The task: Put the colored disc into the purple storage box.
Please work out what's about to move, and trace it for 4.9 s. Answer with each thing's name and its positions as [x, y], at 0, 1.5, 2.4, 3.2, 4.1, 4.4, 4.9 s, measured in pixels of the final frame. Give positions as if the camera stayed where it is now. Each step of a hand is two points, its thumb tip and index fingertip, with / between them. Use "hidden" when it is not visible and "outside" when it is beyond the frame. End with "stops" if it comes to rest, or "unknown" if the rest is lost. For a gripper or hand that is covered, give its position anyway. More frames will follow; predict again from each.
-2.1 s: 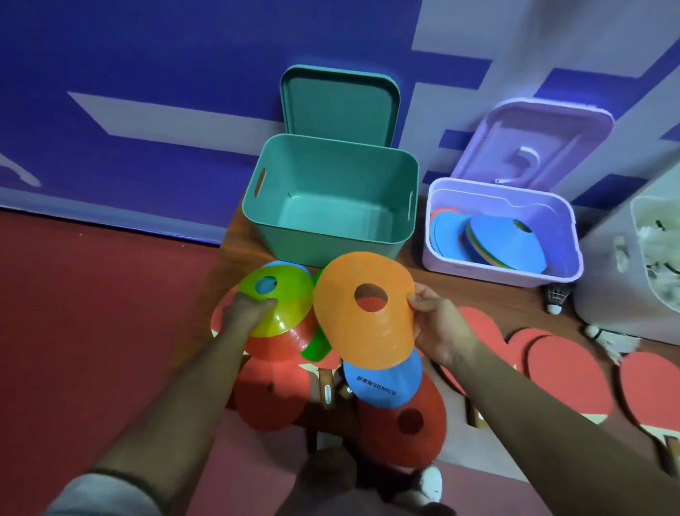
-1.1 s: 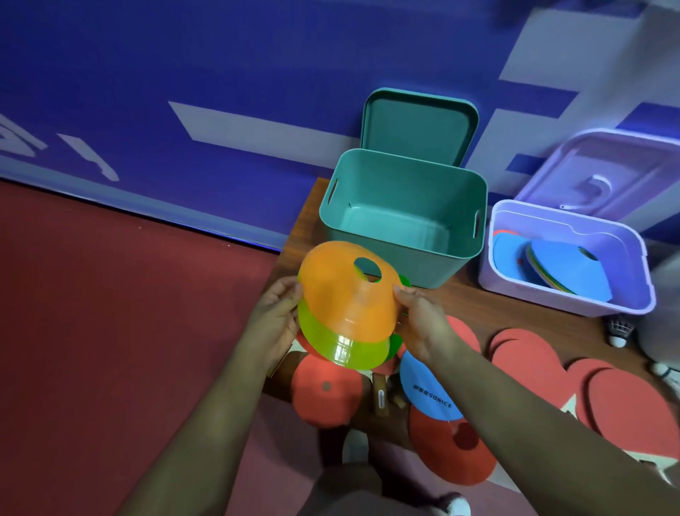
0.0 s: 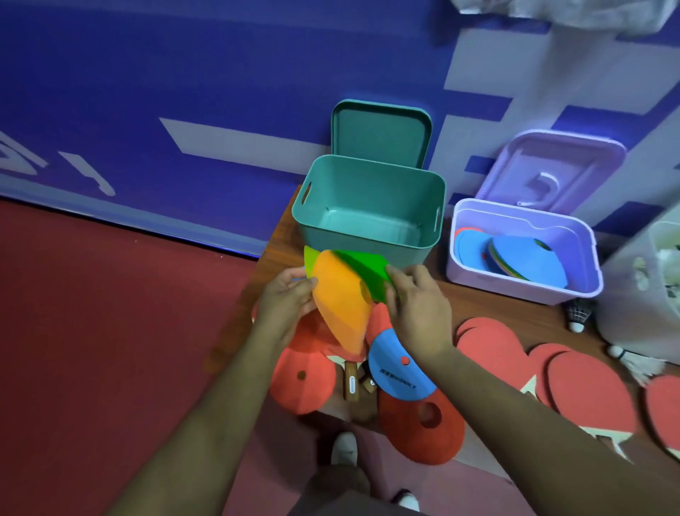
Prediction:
orange cone disc: [342, 298] [319, 313] [434, 234] [540, 233] hidden hidden hidden
yellow cone disc: [317, 268] [321, 272] [437, 176] [518, 190] hidden hidden hidden
green cone disc: [367, 271] [333, 305] [448, 221] [542, 223] [527, 254] [516, 253] [529, 244]
blue flat disc with lettering: [404, 364] [405, 363] [519, 274] [506, 265] [485, 271] [486, 244] [492, 246]
left hand: [315, 281]/[316, 273] [318, 291]/[325, 282] [428, 203]/[439, 192] [521, 206]/[525, 201] [470, 267]/[452, 261] [472, 232]/[472, 222] [474, 237]/[473, 227]
right hand: [391, 287]/[390, 272] [403, 360]/[442, 382] [552, 288]/[548, 283] [594, 233]/[565, 241] [532, 280]/[550, 243] [513, 279]/[534, 234] [532, 263]/[549, 234]

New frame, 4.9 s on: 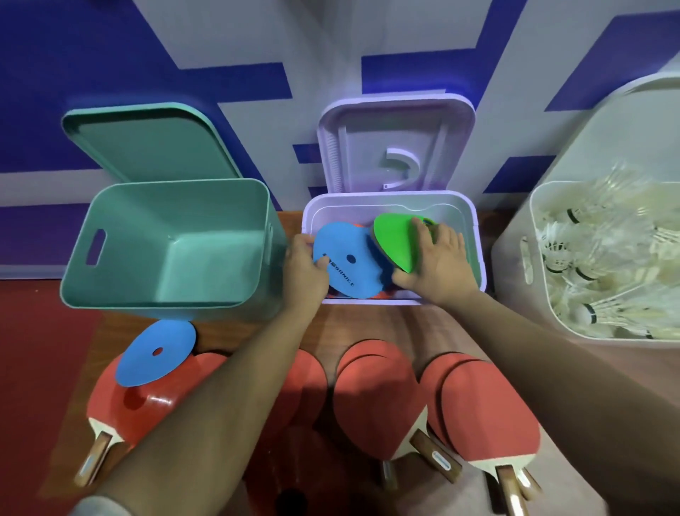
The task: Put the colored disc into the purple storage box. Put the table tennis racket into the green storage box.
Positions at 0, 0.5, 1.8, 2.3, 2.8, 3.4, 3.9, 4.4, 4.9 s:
green cone disc: [402, 239] [408, 258] stops
red table tennis racket: [377, 405] [377, 405] [411, 407] [402, 423] [353, 407] [142, 272] [194, 258] [203, 269] [204, 265]
red table tennis racket: [489, 413] [489, 413] [489, 414] [492, 406] [405, 388] [152, 256] [197, 251] [204, 262] [205, 262]
left hand: [320, 257]/[316, 244] [332, 293]/[338, 284] [389, 407]/[389, 385] [387, 404]/[380, 398] [330, 397]/[343, 381] [90, 277]/[97, 264] [164, 260]/[148, 265] [169, 260]/[161, 267] [150, 347]/[149, 346]
right hand: [395, 275]/[418, 225] [403, 288]/[420, 264] [493, 433]/[519, 443] [537, 429]/[539, 421] [447, 426]/[455, 393] [166, 316]/[201, 271] [222, 274]/[226, 242] [221, 271]/[235, 246] [217, 365]/[211, 357]

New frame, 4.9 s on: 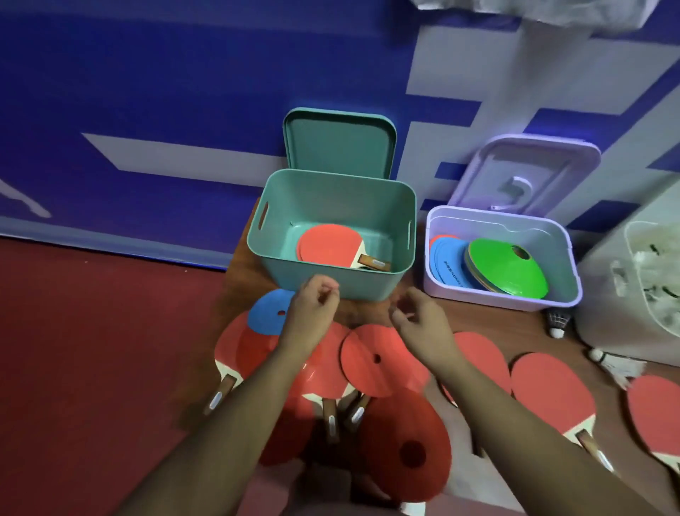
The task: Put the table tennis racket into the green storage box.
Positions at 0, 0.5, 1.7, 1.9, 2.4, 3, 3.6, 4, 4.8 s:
plain blue flat disc: [276, 313] [276, 313] [278, 303] [282, 313] hidden hidden [256, 361] [184, 336] [155, 340]
red flat disc: [377, 359] [377, 359] [330, 317] [323, 319] [371, 372] [323, 396] [271, 350] [207, 318] [179, 318]
red cone disc: [407, 446] [407, 446] [407, 446] [407, 446] [407, 446] [402, 439] [314, 372] [229, 344] [207, 341]
red cone disc: [263, 354] [263, 354] [263, 354] [263, 354] [263, 354] [263, 354] [275, 354] [283, 355] [289, 346]
left hand: [336, 292]/[339, 290] [347, 362]/[329, 350] [261, 300]/[264, 289] [270, 313]/[276, 301] [354, 371]/[350, 347] [308, 399]/[300, 372] [262, 354]/[273, 341] [194, 339]/[195, 330] [170, 339]/[168, 331]
right hand: [395, 312]/[390, 306] [395, 369]/[407, 374] [355, 324]/[356, 318] [351, 326]/[346, 320] [413, 372]/[411, 373] [420, 442]/[431, 439] [330, 361]/[333, 357] [304, 360]/[324, 353] [284, 342]/[310, 347]

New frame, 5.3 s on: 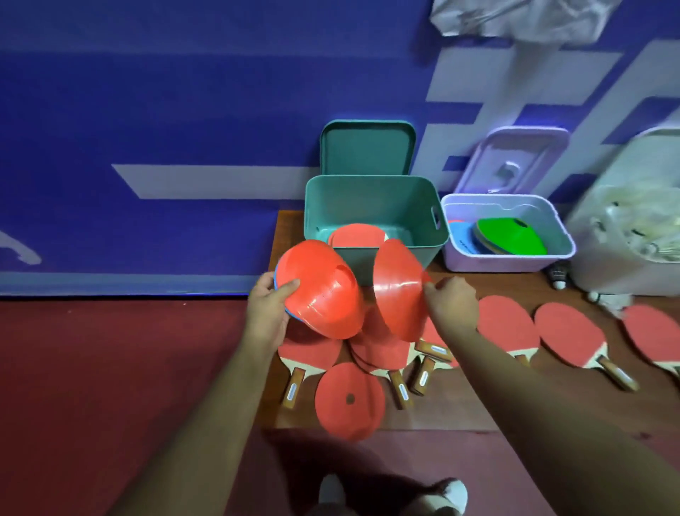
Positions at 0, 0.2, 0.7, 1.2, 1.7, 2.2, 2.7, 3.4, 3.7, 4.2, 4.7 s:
plain blue flat disc: [280, 288] [329, 275] [455, 248] [508, 230] [482, 250] [456, 237] [456, 237] hidden hidden hidden hidden
red flat disc: [305, 268] [352, 260] [484, 233] [530, 205] [489, 231] [478, 240] stops
red flat disc: [350, 400] [350, 400] [350, 400] [350, 400] [350, 400] [350, 400] [350, 400] [353, 396] [350, 354] [422, 325] [416, 331]
red cone disc: [324, 293] [362, 286] [489, 261] [548, 223] [526, 233] [519, 235] [519, 235] hidden hidden hidden hidden
red cone disc: [402, 289] [414, 285] [491, 272] [551, 222] [526, 229] [521, 235] stops
red table tennis racket: [438, 340] [438, 340] [438, 340] [438, 340] [438, 340] [438, 340] [438, 340] [438, 340] [438, 340] [438, 340] [450, 321]
left hand: [299, 283]/[293, 277] [348, 271]/[343, 263] [482, 242]/[478, 233] [534, 212]/[524, 207] [485, 237]/[477, 235] [476, 241]/[476, 238] [373, 347]/[372, 342] [333, 388]/[330, 380] [335, 339]/[336, 328] [367, 331]/[345, 341] [375, 324]/[361, 322]
right hand: [424, 278]/[434, 301] [441, 274]/[451, 299] [526, 257]/[532, 265] [580, 206]/[562, 222] [544, 219]/[554, 222] [552, 241]/[550, 239] [475, 320]/[472, 310] [409, 361]/[417, 351] [378, 336]/[380, 343] [438, 321]/[443, 322] [437, 325]/[437, 327]

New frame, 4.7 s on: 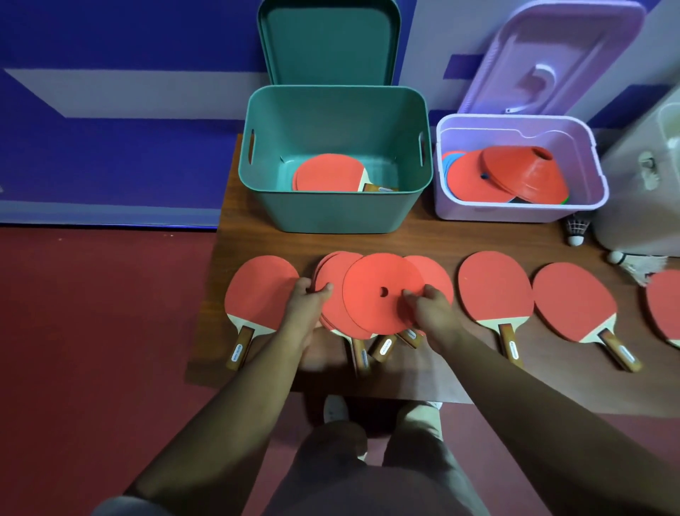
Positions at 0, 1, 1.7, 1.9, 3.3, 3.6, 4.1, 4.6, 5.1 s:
red flat disc: [384, 293] [407, 227] [494, 150] [516, 145] [495, 171] stops
red table tennis racket: [345, 293] [360, 205] [412, 139] [416, 125] [326, 168] [330, 184] [330, 178] stops
red table tennis racket: [427, 282] [403, 237] [408, 152] [412, 138] [329, 174] [333, 189] [332, 183] [337, 174] hidden
red table tennis racket: [337, 303] [337, 303] [337, 303] [337, 303] [337, 303] [337, 303] [337, 303] [337, 303] [352, 301]
left hand: [330, 285]/[318, 281] [325, 207]/[325, 197] [381, 138]/[365, 119] [384, 120]/[372, 100] [303, 157]/[295, 142] [307, 179]/[300, 166] [307, 157]/[302, 155] [294, 266]/[301, 261] [342, 316]/[333, 319]
right hand: [406, 289]/[406, 291] [452, 225]/[446, 219] [547, 151]/[543, 141] [560, 147]/[559, 137] [386, 172]/[374, 148] [383, 175]/[377, 160] [370, 163]/[378, 149] [394, 270]/[395, 260] [375, 319]/[374, 326]

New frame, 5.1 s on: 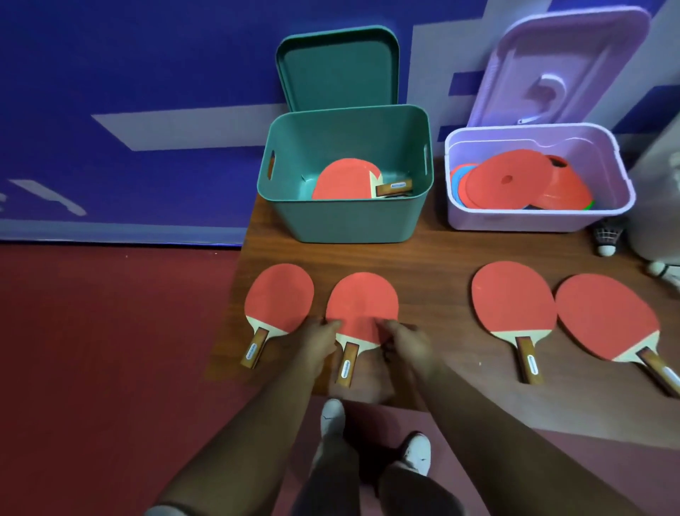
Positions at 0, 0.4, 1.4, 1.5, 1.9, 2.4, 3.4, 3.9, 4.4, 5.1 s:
red table tennis racket: [362, 309] [314, 282] [295, 263] [291, 250] [273, 165] [329, 139] [350, 176] stops
red table tennis racket: [279, 299] [263, 296] [281, 271] [283, 255] [267, 171] [328, 147] [348, 182] stops
red table tennis racket: [513, 300] [513, 300] [513, 300] [513, 300] [513, 300] [513, 300] [513, 300] [513, 300] [513, 300] [521, 288]
left hand: [347, 319]/[340, 323] [278, 288]/[277, 283] [253, 260]/[250, 253] [245, 250]/[246, 237] [225, 174]/[225, 162] [289, 127]/[289, 127] [334, 154]/[326, 149] [431, 245]/[432, 247] [496, 297]/[490, 298] [516, 303]/[498, 276]
right hand: [378, 323]/[378, 331] [324, 311]/[326, 307] [291, 286]/[299, 283] [288, 268]/[296, 272] [250, 228]/[288, 211] [375, 159]/[383, 147] [393, 152]/[397, 141] [566, 276]/[582, 269] [565, 326]/[575, 326] [632, 306]/[660, 319]

